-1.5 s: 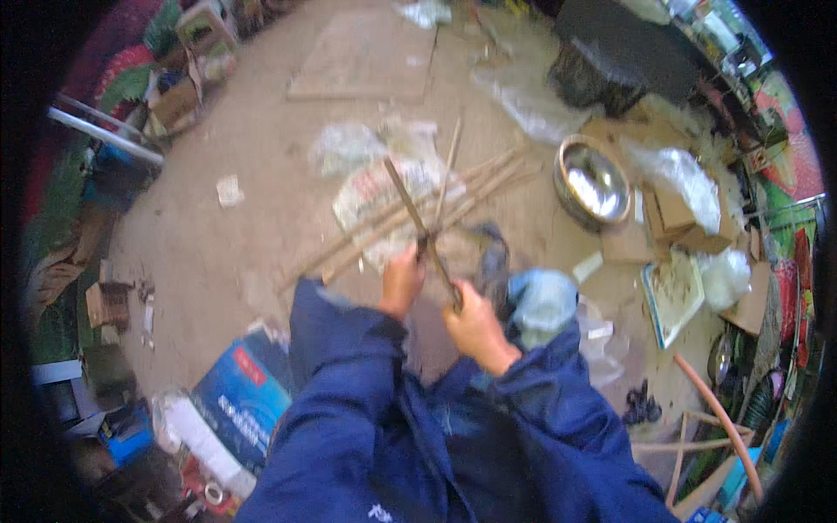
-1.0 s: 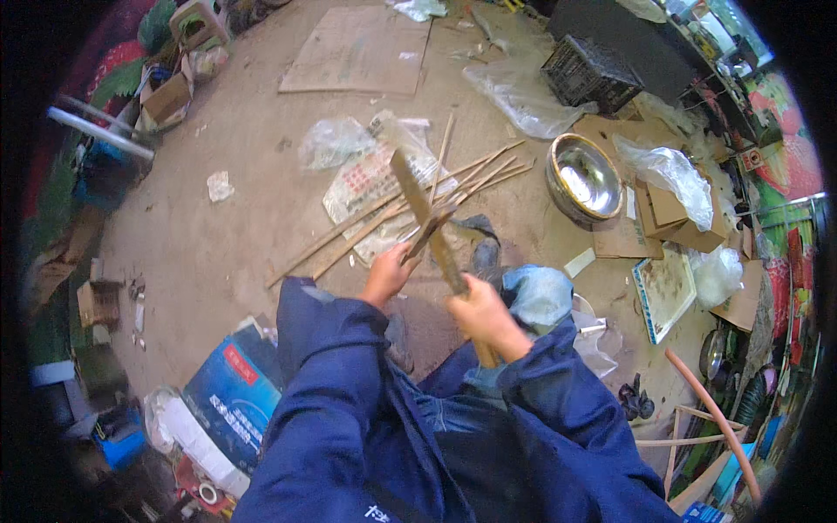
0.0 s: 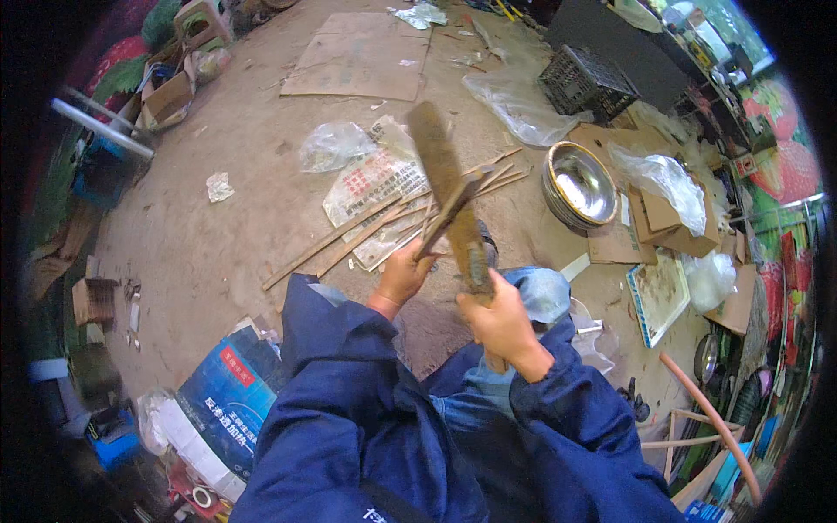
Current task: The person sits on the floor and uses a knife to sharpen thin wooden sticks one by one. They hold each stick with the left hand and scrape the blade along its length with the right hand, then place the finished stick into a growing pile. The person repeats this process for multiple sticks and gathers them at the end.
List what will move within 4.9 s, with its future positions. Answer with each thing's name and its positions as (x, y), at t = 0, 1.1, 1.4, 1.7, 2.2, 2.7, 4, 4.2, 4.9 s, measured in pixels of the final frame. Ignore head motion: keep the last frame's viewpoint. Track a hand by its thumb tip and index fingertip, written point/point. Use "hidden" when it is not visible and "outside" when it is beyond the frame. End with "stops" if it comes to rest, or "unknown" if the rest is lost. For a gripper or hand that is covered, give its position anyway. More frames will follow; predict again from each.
rusty cleaver with wooden handle: (459, 220) (500, 202) (534, 201) (581, 192) (540, 206) (605, 167) (460, 268) (461, 250) hidden
flat bamboo stick: (445, 220) (478, 201) (487, 194) (540, 198) (502, 196) (554, 173) (327, 214) (357, 227) (405, 244)
left hand: (438, 251)/(434, 245) (469, 269)/(464, 266) (449, 258)/(436, 254) (512, 270)/(505, 271) (455, 244)/(449, 239) (518, 268)/(509, 263) (365, 235)/(365, 233) (386, 259)/(386, 255) (409, 282)/(411, 274)
right hand: (460, 298)/(463, 275) (474, 246)/(480, 245) (530, 252)/(541, 260) (558, 242)/(565, 242) (546, 291)/(546, 277) (572, 242)/(575, 226) (448, 257)/(450, 251) (471, 264)/(471, 260) (410, 205)/(404, 194)

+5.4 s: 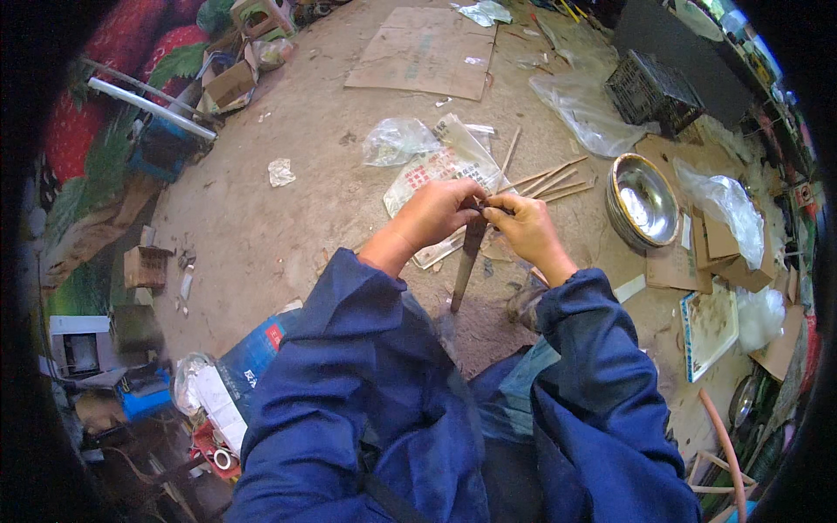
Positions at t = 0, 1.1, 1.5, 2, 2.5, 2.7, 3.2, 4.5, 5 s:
flat bamboo stick: (469, 251) (469, 248) (450, 230) (475, 204) (484, 186) (478, 191) (469, 209) (469, 201) (498, 216)
thin split bamboo strip: hidden hidden hidden hidden hidden hidden (506, 213) (540, 217) (534, 177)
left hand: (478, 218)/(481, 201) (481, 234)/(477, 222) (450, 213)/(446, 202) (476, 207)/(471, 195) (487, 191)/(484, 180) (481, 205)/(479, 192) (471, 204)/(469, 198) (458, 159)/(459, 175) (509, 194)/(507, 184)
right hand: (485, 212)/(485, 203) (488, 230)/(490, 223) (451, 203)/(457, 198) (477, 194)/(483, 186) (489, 179)/(495, 174) (486, 193)/(494, 185) (517, 203)/(523, 198) (598, 171)/(582, 186) (506, 178)/(506, 171)

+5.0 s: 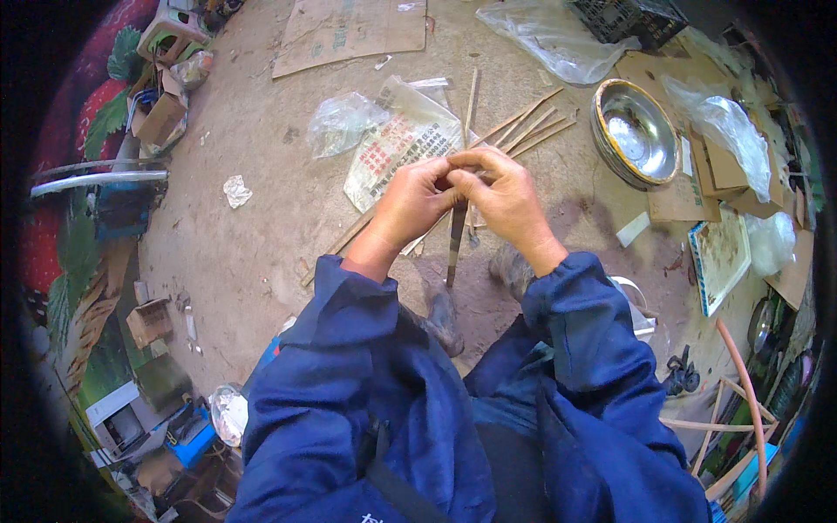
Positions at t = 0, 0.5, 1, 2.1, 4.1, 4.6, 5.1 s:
rusty cleaver with wooden handle: (500, 191) (500, 191) (500, 191) (500, 191) (516, 167) (534, 204) (603, 220)
flat bamboo stick: (458, 225) (466, 235) (471, 197) (413, 215) hidden hidden hidden
flat bamboo stick: (381, 182) (381, 182) (381, 182) (381, 182) (308, 165) (339, 216) (504, 231)
thin split bamboo strip: (498, 167) (475, 110) stops
left hand: (467, 191)/(463, 176) (479, 201)/(471, 195) (485, 199)/(474, 195) (373, 144)/(381, 153) (310, 180)/(315, 187) (259, 250)/(265, 238) (406, 281)/(416, 285)
right hand: (457, 179)/(456, 165) (483, 193)/(481, 189) (492, 174)/(484, 195) (541, 170)/(536, 179) (515, 201)/(518, 210) (528, 211)/(502, 214) (568, 218)/(564, 220)

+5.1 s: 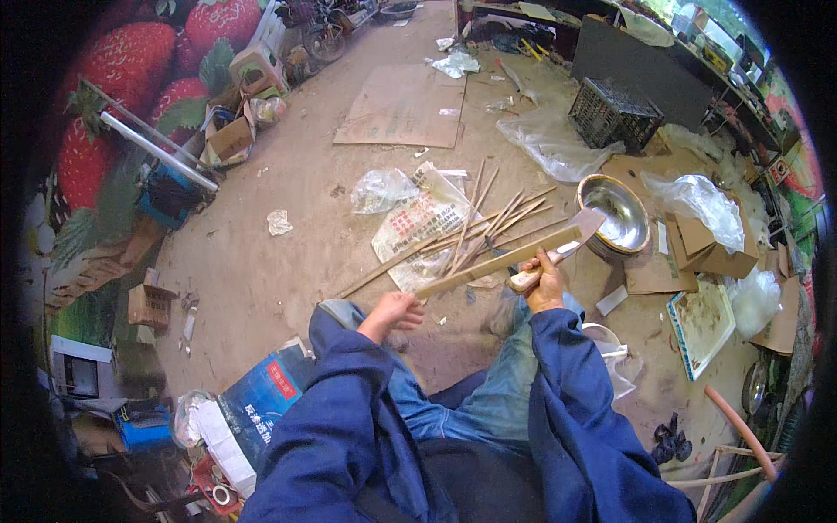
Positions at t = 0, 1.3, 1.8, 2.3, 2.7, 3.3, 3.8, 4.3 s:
rusty cleaver with wooden handle: (565, 243) (410, 244) (393, 257) (397, 252) (396, 262) (412, 248) (418, 253) (404, 227)
flat bamboo stick: (494, 264) (412, 282) (409, 267) (413, 278) (405, 280) (414, 267) (412, 261) (406, 251)
left hand: (414, 295)/(420, 304) (407, 264)/(409, 255) (402, 268)/(407, 258) (408, 267)/(412, 259) (413, 280)/(414, 269) (420, 267)/(416, 266) (415, 269)/(409, 271) (406, 253)/(398, 252)
right hand: (540, 248)/(539, 252) (429, 299)/(431, 273) (430, 310)/(423, 276) (433, 307)/(429, 279) (434, 315)/(425, 288) (441, 299)/(436, 269) (437, 304)/(439, 277) (443, 262)/(443, 255)

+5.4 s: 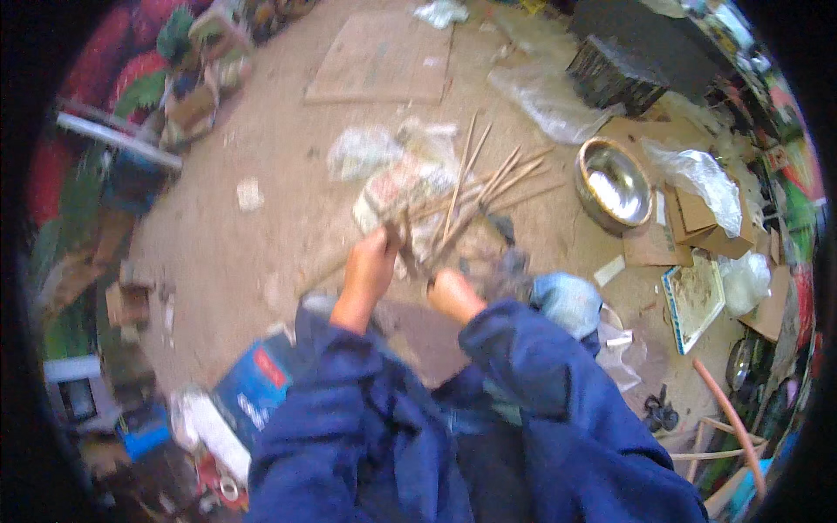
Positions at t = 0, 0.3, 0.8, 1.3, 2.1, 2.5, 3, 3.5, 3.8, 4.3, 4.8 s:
rusty cleaver with wooden handle: (412, 259) (394, 259) (366, 251) (386, 264) (405, 281) (420, 282) (427, 214) (394, 238) (388, 243) (386, 252) (371, 265)
flat bamboo stick: (399, 242) (389, 253) (366, 227) (374, 223) (363, 218) (349, 222) (374, 240) (394, 261) (401, 267) (398, 262) (389, 264)
left hand: (398, 237)/(398, 232) (359, 218)/(364, 220) (307, 198)/(319, 201) (345, 197)/(352, 209) (333, 188)/(339, 217) (311, 196)/(321, 222) (369, 224)/(370, 217) (392, 247)/(395, 233) (400, 249)/(404, 236) (399, 255)/(404, 241) (391, 260)/(399, 251)
right hand: (432, 280)/(436, 280) (417, 294)/(418, 293) (398, 284)/(399, 280) (413, 299)/(414, 297) (428, 305)/(430, 306) (440, 305)/(445, 308) (439, 261)/(439, 255) (436, 311)/(428, 278) (433, 311)/(424, 278) (431, 313)/(422, 276) (429, 321)/(417, 279)

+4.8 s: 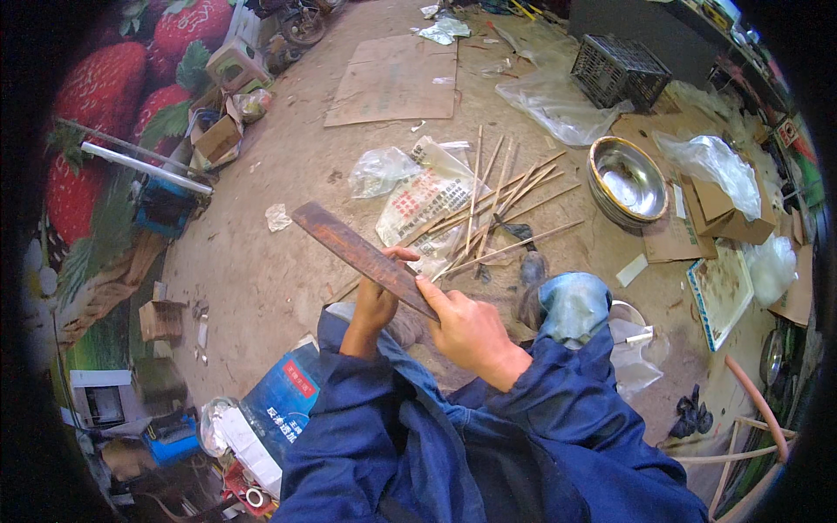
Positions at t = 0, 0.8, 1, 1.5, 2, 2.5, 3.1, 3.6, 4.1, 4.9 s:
rusty cleaver with wooden handle: (379, 268) (393, 247) (394, 240) (409, 232) (424, 236) (453, 288) (450, 298) (459, 303) (479, 285) (473, 257)
flat bamboo stick: (399, 268) (410, 270) (416, 267) (422, 255) (430, 256) (422, 255) (402, 208) (391, 144) (478, 192) (478, 192)
flat bamboo stick: (412, 237) (412, 237) (412, 237) (412, 237) (412, 237) (412, 237) (412, 237) (412, 237) (378, 258) (348, 245)
left hand: (401, 264)/(408, 256) (407, 263)/(404, 241) (414, 267)/(417, 257) (422, 256)/(419, 256) (405, 264)/(402, 254) (415, 239)/(413, 225) (375, 179)/(383, 190) (311, 107)/(329, 129) (385, 257)/(385, 265) (351, 260)/(347, 261)
right hand: (436, 318)/(423, 279) (438, 305)/(429, 271) (441, 300)/(431, 269) (450, 296)/(440, 258) (459, 291)/(454, 266) (465, 312)/(465, 310) (465, 318)/(465, 320) (474, 331)/(476, 336) (474, 293)/(463, 304) (466, 263)/(457, 280)

